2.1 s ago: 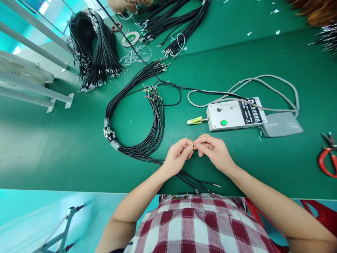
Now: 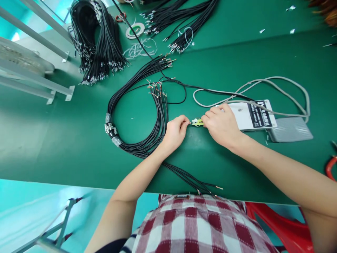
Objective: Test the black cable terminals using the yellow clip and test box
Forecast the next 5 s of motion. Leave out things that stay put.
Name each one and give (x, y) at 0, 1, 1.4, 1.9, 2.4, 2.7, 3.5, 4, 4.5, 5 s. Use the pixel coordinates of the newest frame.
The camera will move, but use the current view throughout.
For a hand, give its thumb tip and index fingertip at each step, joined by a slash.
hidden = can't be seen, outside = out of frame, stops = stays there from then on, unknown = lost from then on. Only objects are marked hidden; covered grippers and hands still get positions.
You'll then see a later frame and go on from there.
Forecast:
black cable with terminal: (189, 124) (190, 123) (185, 124) (177, 128) hidden hidden hidden hidden hidden hidden
black cable with terminal: hidden hidden hidden hidden (202, 165) (216, 168) (206, 150) (208, 148) (206, 152) (207, 154)
left hand: (188, 122)/(189, 125) (188, 122)/(191, 125) (183, 123)/(185, 126) (178, 129)/(177, 128) (145, 106)/(143, 106) (217, 172)/(217, 166) (213, 153)/(206, 156) (217, 152)/(205, 154) (217, 155)/(205, 157) (218, 157)/(217, 150)
right hand: (205, 117)/(206, 125) (236, 139)/(234, 131) (236, 137)/(236, 129) (218, 150)/(214, 147) (221, 149)/(216, 144) (225, 145)/(222, 139) (214, 147)/(211, 147) (215, 146)/(211, 147) (211, 151)/(208, 151) (213, 153)/(211, 154)

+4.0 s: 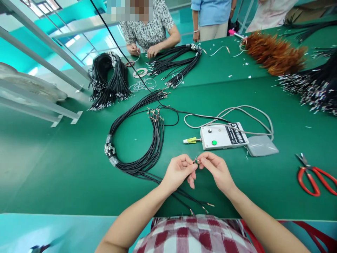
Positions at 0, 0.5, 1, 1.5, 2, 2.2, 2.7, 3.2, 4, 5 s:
black cable with terminal: (194, 162) (193, 166) (194, 168) (196, 163) (192, 160) (191, 160) (179, 145) (180, 142) (181, 141) (141, 128)
left hand: (200, 163)/(193, 167) (202, 167)/(193, 170) (203, 170)/(202, 164) (199, 161)/(195, 164) (192, 160)/(192, 163) (190, 160)/(191, 164) (181, 144)/(178, 146) (181, 141)/(180, 143) (183, 140)/(181, 143) (164, 150)/(161, 150)
right hand: (199, 159)/(198, 161) (196, 163)/(195, 164) (198, 166)/(198, 167) (199, 163)/(200, 168) (198, 161)/(199, 156) (194, 160)/(196, 164) (196, 140)/(194, 140) (195, 137)/(196, 142) (220, 150)/(215, 146) (209, 166)/(206, 163)

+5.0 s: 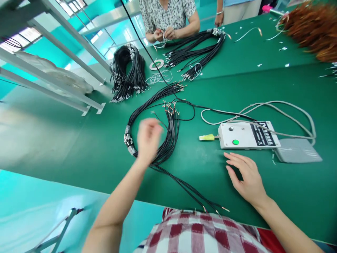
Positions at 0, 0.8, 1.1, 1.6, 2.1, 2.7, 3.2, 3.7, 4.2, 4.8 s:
black cable with terminal: hidden (218, 174) (213, 175) (209, 161) (208, 161) (205, 159) (203, 159) (203, 165) stops
left hand: (181, 145)/(178, 144) (219, 175)/(221, 180) (217, 175)/(222, 180) (212, 164)/(212, 164) (213, 162)/(207, 162) (209, 161)/(202, 162) (206, 161)/(204, 157) (209, 158)/(205, 158) (207, 157)/(205, 157) (209, 159)/(209, 154)
right hand: (228, 167)/(225, 164) (224, 171)/(221, 171) (226, 167)/(224, 166) (217, 165)/(216, 163) (210, 160)/(209, 161) (209, 161)/(208, 159) (204, 160)/(203, 160) (207, 161)/(207, 164) (208, 160)/(208, 162) (210, 160)/(209, 162)

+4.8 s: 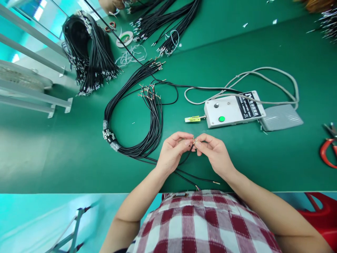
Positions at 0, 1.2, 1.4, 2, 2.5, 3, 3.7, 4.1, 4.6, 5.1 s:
black cable with terminal: (190, 149) (189, 141) (186, 140) (179, 123) (182, 121) (182, 121) (180, 122) (175, 125) hidden hidden
black cable with terminal: (200, 179) (200, 179) (200, 179) (200, 179) (200, 179) (200, 179) (200, 179) (200, 179) (200, 179) (203, 151)
left hand: (193, 141)/(194, 137) (194, 139)/(190, 143) (188, 138)/(185, 140) (182, 121)/(178, 123) (183, 120)/(182, 122) (184, 119)/(182, 121) (180, 121)/(179, 123) (177, 122)/(174, 124) (194, 168)/(194, 161) (202, 158)/(205, 155)
right hand: (194, 142)/(195, 145) (195, 141)/(197, 142) (197, 135)/(199, 139) (199, 117)/(196, 118) (199, 115)/(197, 119) (197, 118)/(195, 117) (226, 128)/(223, 128) (218, 140)/(214, 139) (212, 145)/(208, 142) (214, 143)/(210, 141)

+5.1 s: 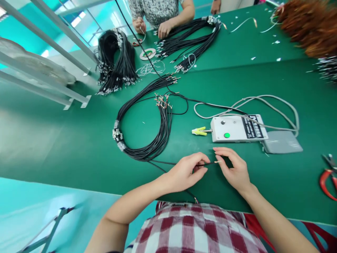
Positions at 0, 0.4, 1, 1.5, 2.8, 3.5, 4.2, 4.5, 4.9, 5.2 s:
black cable with terminal: (206, 164) (210, 158) (205, 154) (204, 153) (202, 154) (204, 153) (200, 152) (197, 150) (189, 137) (189, 133)
left hand: (206, 170)/(210, 167) (214, 159)/(211, 161) (212, 157)/(204, 158) (211, 155)/(203, 156) (208, 155)/(202, 157) (210, 154)/(208, 149) (202, 150)/(199, 153) (197, 150)/(199, 154) (189, 136)/(188, 138) (188, 132)/(188, 134)
right hand: (218, 157)/(215, 154) (218, 157)/(215, 154) (214, 159)/(209, 153) (214, 157)/(209, 149) (206, 151)/(204, 151) (204, 153)/(205, 156) (212, 152)/(209, 149) (202, 148)/(202, 152) (202, 132)/(202, 132) (203, 128)/(203, 133)

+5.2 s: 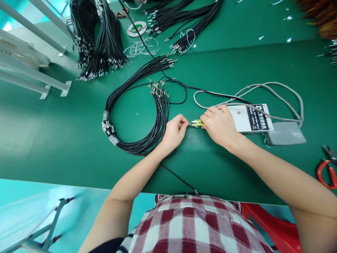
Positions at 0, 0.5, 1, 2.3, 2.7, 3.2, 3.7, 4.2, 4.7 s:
black cable with terminal: (181, 179) (181, 179) (181, 179) (194, 160) (195, 151) (196, 153) (196, 151) (195, 150) (194, 148)
left hand: (188, 123)/(187, 126) (188, 123)/(189, 125) (189, 123)/(189, 125) (195, 167)/(195, 167) (198, 156)/(200, 156) (199, 156)/(202, 157) (200, 155)/(199, 156) (202, 154)/(198, 156) (201, 152)/(196, 153)
right hand: (205, 119)/(204, 124) (203, 119)/(202, 122) (234, 141)/(232, 137) (216, 155)/(214, 150) (206, 158)/(204, 154) (208, 148)/(205, 150) (204, 151)/(205, 152) (205, 151)/(202, 150) (200, 150)/(199, 148)

